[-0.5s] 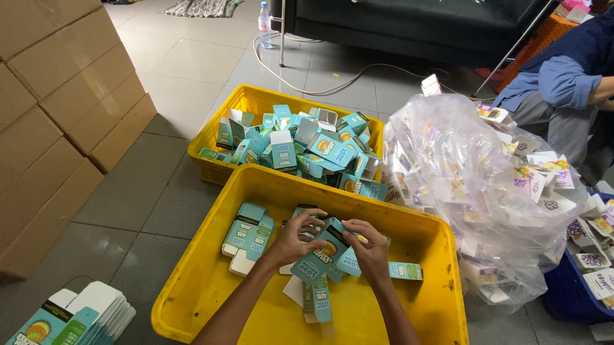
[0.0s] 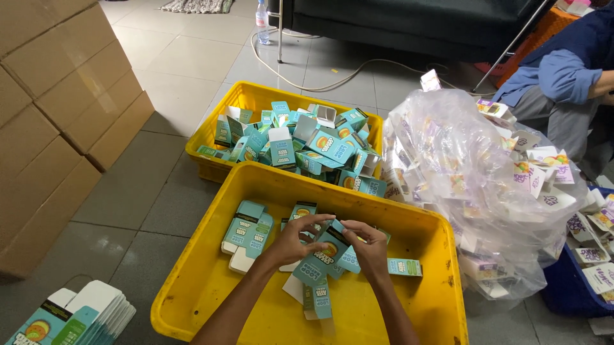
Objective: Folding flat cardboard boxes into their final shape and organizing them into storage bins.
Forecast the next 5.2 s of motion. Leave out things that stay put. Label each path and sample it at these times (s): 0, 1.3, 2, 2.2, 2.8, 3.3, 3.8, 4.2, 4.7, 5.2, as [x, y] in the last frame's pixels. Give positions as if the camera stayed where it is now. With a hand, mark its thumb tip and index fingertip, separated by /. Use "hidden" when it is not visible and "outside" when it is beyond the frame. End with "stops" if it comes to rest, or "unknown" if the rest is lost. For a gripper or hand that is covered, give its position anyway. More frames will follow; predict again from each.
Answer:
teal printed carton: [322, 253] [318, 262] [319, 258] [321, 255] [357, 238] [370, 239] stops
stack of white paper cards: [294, 288] [294, 288] [294, 288] [294, 288] [294, 288] [301, 279] [304, 279] [307, 287] [319, 283] [326, 292]
left hand: [330, 245]/[332, 214] [331, 242]/[334, 221] [331, 237]/[329, 216] [327, 233]/[323, 215] [298, 240]/[292, 240] [288, 284]/[278, 270] [292, 286]/[290, 281] [296, 290]/[290, 284] [302, 286]/[294, 284] [314, 298]/[300, 286]
right hand: [345, 232]/[343, 223] [338, 235]/[338, 227] [332, 236]/[331, 216] [337, 234]/[338, 218] [378, 216]/[388, 204] [354, 224]/[372, 205] [346, 229]/[359, 211] [346, 231]/[357, 213] [319, 287]/[336, 263] [340, 271]/[349, 265]

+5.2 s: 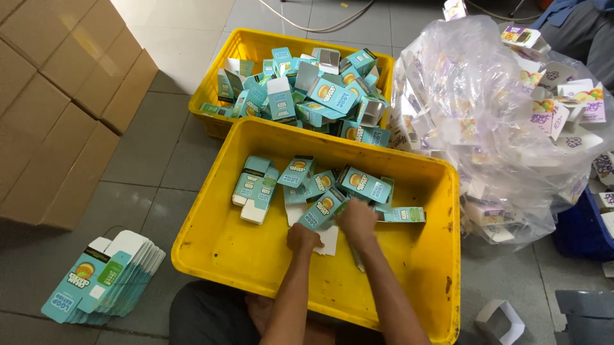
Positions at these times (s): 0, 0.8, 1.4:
stack of white paper cards: [325, 240] [260, 229] [264, 234]
single white paper card: hidden [331, 255] [296, 220]
left hand: [320, 245]/[307, 234] [285, 224]/[282, 216] [267, 202]/[286, 210]
right hand: [342, 221]/[352, 215] [333, 263]/[331, 229] [303, 218]/[304, 212]

